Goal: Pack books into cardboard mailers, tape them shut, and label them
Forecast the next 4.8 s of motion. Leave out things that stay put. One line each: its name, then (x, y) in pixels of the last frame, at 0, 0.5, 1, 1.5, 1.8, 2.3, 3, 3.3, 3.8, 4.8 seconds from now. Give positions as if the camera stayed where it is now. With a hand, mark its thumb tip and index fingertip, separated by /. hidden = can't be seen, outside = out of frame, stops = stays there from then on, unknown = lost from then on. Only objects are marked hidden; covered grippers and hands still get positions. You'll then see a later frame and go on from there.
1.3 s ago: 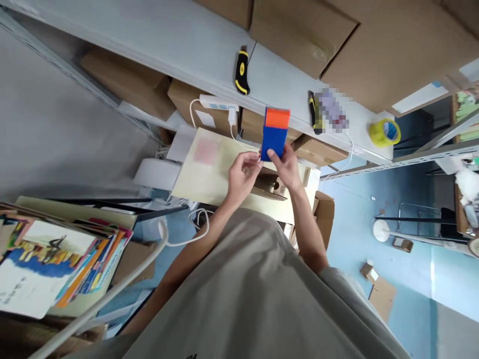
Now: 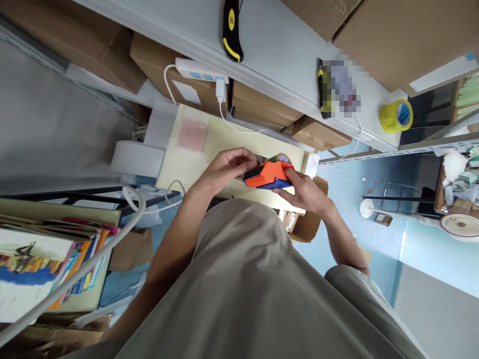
small brown cardboard box: (251, 170) (251, 170) (251, 170) (251, 170) (251, 170) (251, 170) (251, 170) (251, 170) (253, 173) (267, 176)
orange and blue tape dispenser: (269, 175) (274, 174) (296, 156) (287, 165) (267, 168) (268, 173) (263, 169) (260, 170) (263, 171) (291, 180)
left hand: (259, 162)/(254, 164) (236, 151)/(230, 156) (225, 160)/(221, 167) (221, 152)/(217, 160) (224, 158)/(222, 164) (229, 159)/(228, 165) (238, 162)/(235, 167) (238, 169)/(230, 152) (258, 184)/(263, 164) (253, 185)/(255, 172)
right hand: (272, 191)/(277, 180) (275, 179)/(288, 182) (291, 157)/(307, 162) (277, 161)/(301, 175) (254, 166)/(281, 180) (257, 169)/(281, 184) (249, 164)/(273, 178) (244, 163)/(270, 175) (244, 164)/(270, 173) (281, 178)/(299, 185)

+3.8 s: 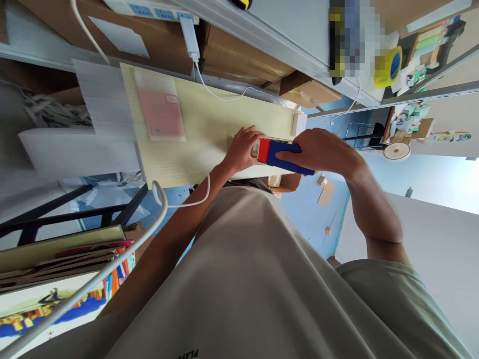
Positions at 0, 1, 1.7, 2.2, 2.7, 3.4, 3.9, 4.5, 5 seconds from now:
small brown cardboard box: (257, 152) (271, 151) (275, 155) (264, 153) (266, 152) (312, 159) (288, 154) (283, 146) (253, 137)
orange and blue tape dispenser: (284, 157) (300, 153) (311, 155) (309, 152) (293, 147) outside (307, 3) stops
left hand: (268, 163)/(268, 140) (260, 163)/(259, 150) (263, 171)/(261, 149) (255, 171)/(253, 145) (258, 171)/(254, 144) (335, 68)/(339, 53) unknown
right hand: (272, 156)/(290, 156) (292, 155)/(305, 157) (314, 156)/(312, 155) (308, 153)/(311, 154) (294, 150)/(295, 152) (308, 34)/(308, 0) (297, 143)/(298, 133) (302, 147)/(290, 142) (275, 157)/(269, 156)

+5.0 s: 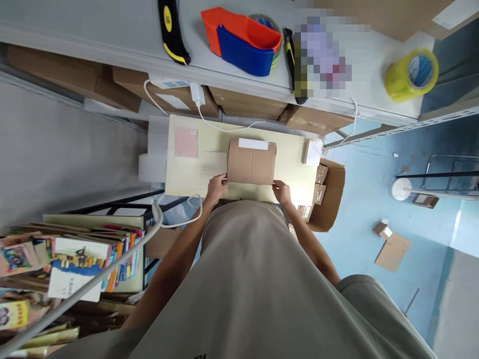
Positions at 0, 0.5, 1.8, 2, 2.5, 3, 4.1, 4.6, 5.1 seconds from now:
pink booklet in clear sleeve: (186, 142) (186, 142) (186, 142) (186, 142) (186, 144) (183, 133) (248, 167) hidden hidden
white foam wrapping sheet: (158, 138) (158, 138) (158, 138) (158, 138) (155, 134) (178, 127) (248, 166) (252, 161) (252, 161)
left hand: (224, 181)/(229, 175) (226, 154)/(229, 152) (209, 153)/(211, 153) (188, 150)/(182, 147) (161, 143)/(159, 144) (180, 147)/(188, 146) (236, 163)/(246, 163) (228, 166)/(222, 154) (240, 174)/(242, 172)
right hand: (275, 183)/(270, 181) (281, 161)/(276, 163) (275, 160)/(277, 159) (227, 165)/(228, 163) (191, 147)/(197, 147) (186, 142)/(188, 145) (254, 162)/(250, 164) (274, 165)/(279, 163) (263, 176)/(265, 165)

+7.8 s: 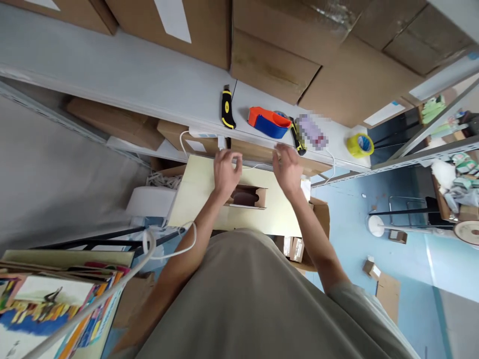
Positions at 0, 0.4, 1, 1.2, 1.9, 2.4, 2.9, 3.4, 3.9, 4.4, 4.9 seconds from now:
small brown cardboard box: (247, 196) (247, 196) (247, 196) (247, 196) (247, 196) (247, 196) (247, 196) (247, 196) (227, 190) (244, 197) (251, 196)
orange and blue tape dispenser: (269, 123) (266, 124) (253, 185) (250, 190) (239, 207) (251, 199) (244, 195) (242, 196) (247, 195) (247, 195) (275, 204)
left hand: (237, 162)/(242, 160) (245, 153)/(250, 152) (247, 203)/(243, 202) (244, 205)/(240, 200) (224, 193)/(223, 197) (211, 187)/(210, 193) (219, 190)/(218, 196) (227, 190)/(226, 192) (239, 206)/(236, 179) (237, 201)/(240, 187) (231, 210)/(235, 200)
right hand: (273, 156)/(270, 150) (259, 132)/(267, 125) (246, 197)/(248, 194) (243, 202)/(247, 197) (239, 219)/(247, 209) (241, 200)/(262, 204) (235, 196)/(253, 200) (231, 197)/(250, 201) (236, 198)/(253, 196) (234, 197)/(251, 194) (267, 206)/(283, 208)

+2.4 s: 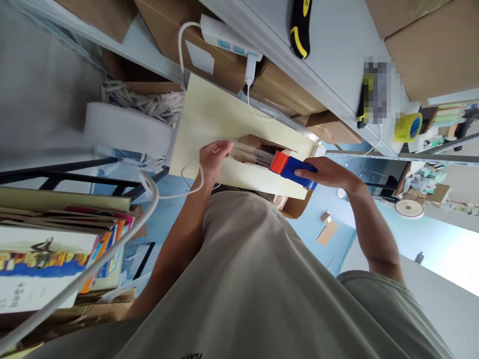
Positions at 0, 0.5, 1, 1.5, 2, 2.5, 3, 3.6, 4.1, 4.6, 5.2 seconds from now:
small brown cardboard box: (260, 154) (260, 154) (260, 154) (265, 152) (274, 161) (279, 162) (294, 158) (287, 161) (279, 164) (271, 166) (273, 165)
orange and blue tape dispenser: (293, 170) (281, 162) (277, 161) (283, 161) (280, 160) (300, 173) (305, 172) (284, 182) (273, 161) (276, 159) (292, 170)
left hand: (236, 140)/(231, 146) (237, 142)/(232, 148) (244, 143)/(241, 144) (264, 169)/(264, 134) (255, 159)/(261, 143) (245, 167)/(251, 156) (285, 184)/(279, 154) (273, 169)/(273, 161) unknown
right hand: (288, 172)/(302, 177) (273, 162)/(290, 169) (267, 161)/(284, 168) (271, 163)/(288, 164) (268, 160)/(284, 159) (294, 174)/(306, 178) (301, 173)/(307, 175) (283, 188)/(289, 185) (267, 157)/(278, 164) (266, 154)/(280, 158) (286, 172)/(294, 173)

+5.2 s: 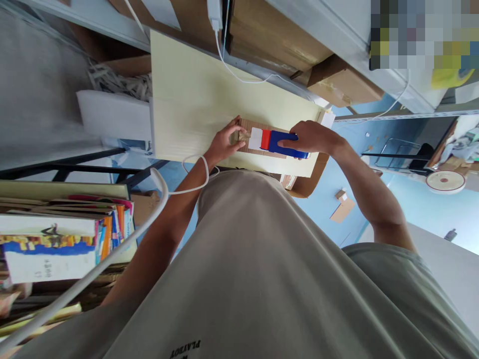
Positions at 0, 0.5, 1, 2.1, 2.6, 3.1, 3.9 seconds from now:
small brown cardboard box: (262, 139) (268, 140) (268, 140) (268, 138) (272, 141) (264, 134) (267, 141)
orange and blue tape dispenser: (284, 143) (321, 150) (325, 154) (294, 136) (303, 145) (282, 153) (273, 186)
left hand: (249, 143)/(246, 133) (248, 142)/(245, 132) (244, 143)/(240, 132) (246, 130)/(236, 125) (254, 141)/(243, 127) (255, 152)/(246, 135) (260, 191)/(259, 188)
right hand: (275, 146)/(288, 147) (315, 151)/(325, 155) (323, 154)/(325, 156) (299, 140)/(291, 140) (296, 148)/(289, 147) (286, 159)/(276, 155) (270, 196)/(271, 187)

